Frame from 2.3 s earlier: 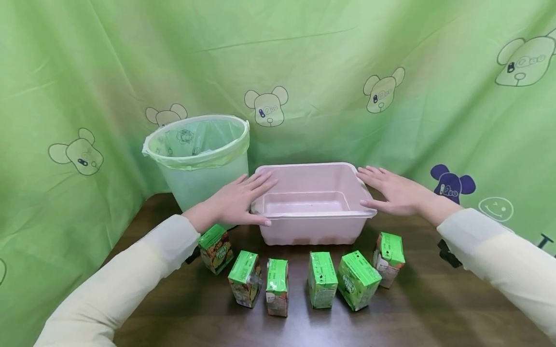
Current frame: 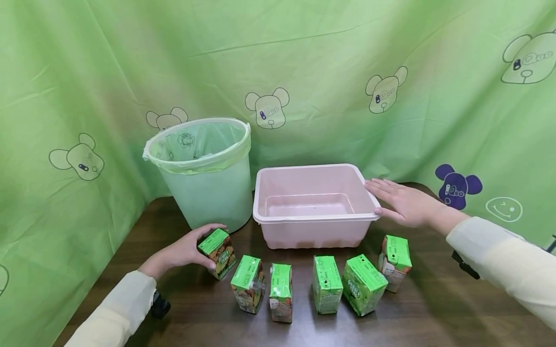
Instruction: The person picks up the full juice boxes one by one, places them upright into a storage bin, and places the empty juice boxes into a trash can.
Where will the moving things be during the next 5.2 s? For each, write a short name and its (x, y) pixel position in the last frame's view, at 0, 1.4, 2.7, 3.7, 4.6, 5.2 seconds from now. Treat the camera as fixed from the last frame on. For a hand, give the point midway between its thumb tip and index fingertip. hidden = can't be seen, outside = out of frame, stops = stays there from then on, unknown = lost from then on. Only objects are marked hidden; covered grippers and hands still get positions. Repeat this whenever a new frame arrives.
green juice box: (218, 254) (218, 231) (300, 180) (335, 189) (342, 196) (344, 199)
left hand: (236, 245) (237, 224) (324, 165) (361, 176) (367, 193) (365, 201)

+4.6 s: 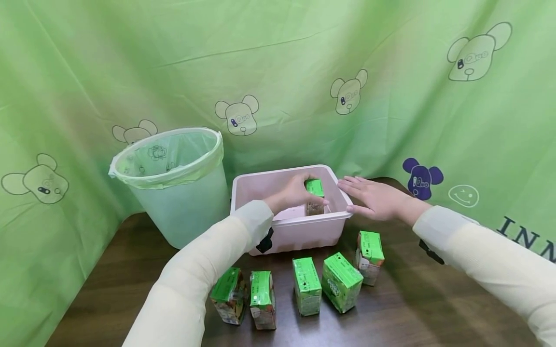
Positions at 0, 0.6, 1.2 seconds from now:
left hand: (338, 191) (337, 199) (334, 203)

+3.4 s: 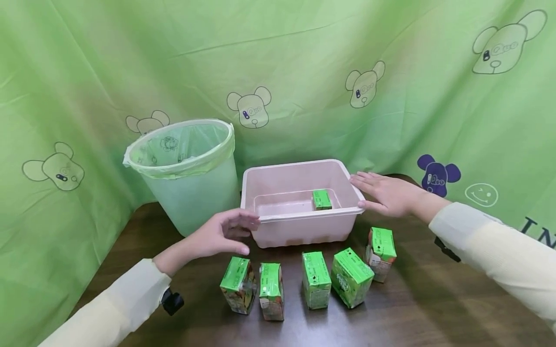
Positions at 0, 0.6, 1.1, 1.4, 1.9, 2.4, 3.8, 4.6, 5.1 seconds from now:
green juice box: (238, 284) (238, 284) (238, 285) (238, 286) (231, 267) (240, 218) (299, 194) (304, 200) (304, 202)
left hand: (271, 233) (258, 274) (260, 279) (260, 278) (254, 256) (262, 202) (321, 186) (327, 199) (326, 202)

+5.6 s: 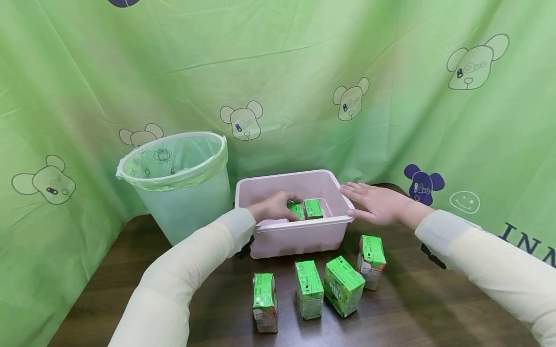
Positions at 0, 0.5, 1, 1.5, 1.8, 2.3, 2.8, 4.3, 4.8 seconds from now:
green juice box: (265, 303) (265, 303) (265, 303) (265, 303) (265, 303) (265, 301) (265, 301) (264, 190) (268, 189)
left hand: (317, 210) (313, 204) (296, 200) (281, 259) (281, 282) (284, 295) (285, 290) (281, 171) (287, 174)

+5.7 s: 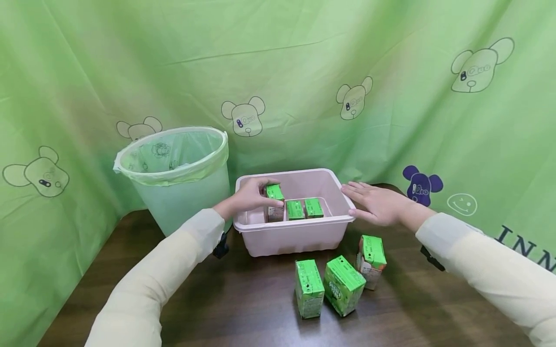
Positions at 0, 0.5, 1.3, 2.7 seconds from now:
left hand: (296, 194) (298, 201) (299, 210) (299, 202)

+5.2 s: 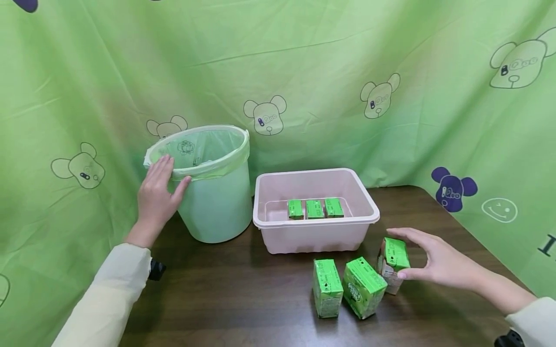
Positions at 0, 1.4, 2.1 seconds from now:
green juice box: (393, 265) (396, 222) (333, 176)
right hand: (406, 251) (411, 209) (348, 160)

